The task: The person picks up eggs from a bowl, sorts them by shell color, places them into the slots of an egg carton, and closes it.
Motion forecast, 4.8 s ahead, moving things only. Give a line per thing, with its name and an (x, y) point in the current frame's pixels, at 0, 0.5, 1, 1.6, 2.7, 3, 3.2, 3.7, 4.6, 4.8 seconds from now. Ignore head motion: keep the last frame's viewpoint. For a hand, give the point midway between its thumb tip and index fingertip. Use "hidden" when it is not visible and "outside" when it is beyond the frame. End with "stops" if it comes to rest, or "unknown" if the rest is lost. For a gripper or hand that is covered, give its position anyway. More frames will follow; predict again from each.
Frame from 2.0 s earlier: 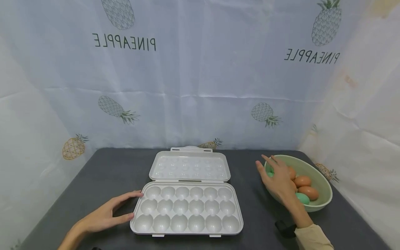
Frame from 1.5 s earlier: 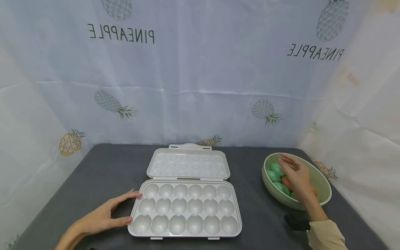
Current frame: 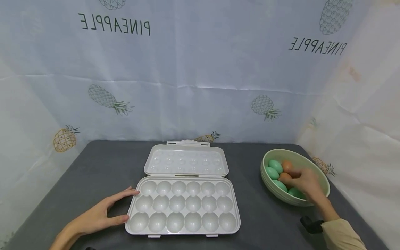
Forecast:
brown egg: (286, 178) (288, 174) (288, 162) (210, 153) (150, 184) stops
right hand: (286, 176) (289, 173) (288, 159) (207, 153) (143, 186) (142, 188) (141, 189) (140, 191) (157, 182) (177, 175)

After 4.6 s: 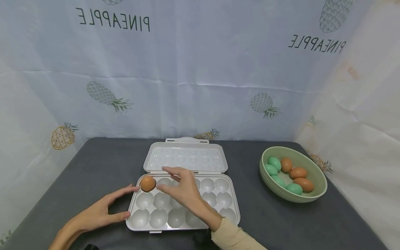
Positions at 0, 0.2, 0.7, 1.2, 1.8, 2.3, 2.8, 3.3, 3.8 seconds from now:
right hand: (157, 179) (177, 172) (236, 161) (280, 161) (298, 168) (302, 176) (300, 184) stops

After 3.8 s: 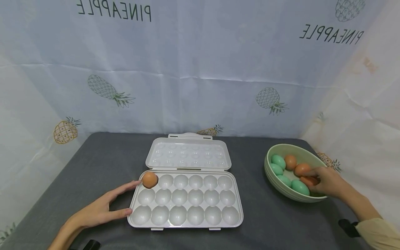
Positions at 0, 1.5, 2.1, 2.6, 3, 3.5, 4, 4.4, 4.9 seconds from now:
brown egg: (309, 181) (267, 152) (218, 154) (184, 163) (167, 174) (165, 179) stops
right hand: (308, 184) (268, 151) (216, 155) (181, 163) (162, 174) (159, 180) stops

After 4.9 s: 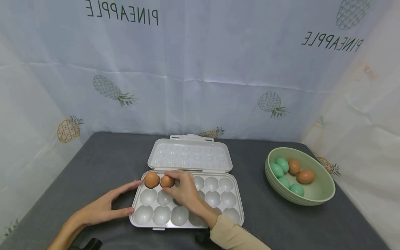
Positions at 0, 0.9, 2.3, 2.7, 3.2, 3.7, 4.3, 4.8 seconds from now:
brown egg: (306, 177) (306, 177) (306, 177) (305, 177) (304, 177) (304, 175) (307, 161) (267, 153)
right hand: (162, 183) (172, 181) (303, 173) (305, 180) (303, 182) (303, 177) (310, 158) (269, 152)

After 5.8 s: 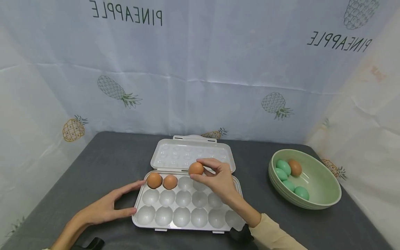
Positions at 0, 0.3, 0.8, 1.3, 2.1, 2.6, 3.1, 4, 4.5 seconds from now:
brown egg: (196, 169) (189, 178) (186, 182) stops
right hand: (193, 171) (184, 179) (181, 183) (180, 184) (180, 184) (180, 186) (205, 186) (294, 161) (298, 159)

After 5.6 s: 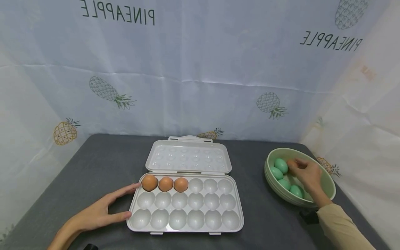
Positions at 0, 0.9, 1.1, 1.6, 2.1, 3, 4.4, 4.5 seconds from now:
brown egg: (292, 165) (294, 162) (296, 160) (292, 149) (249, 149) (201, 178) (196, 184) (196, 184)
right hand: (295, 162) (297, 161) (299, 157) (295, 147) (252, 148) (199, 179) (192, 186) (191, 187)

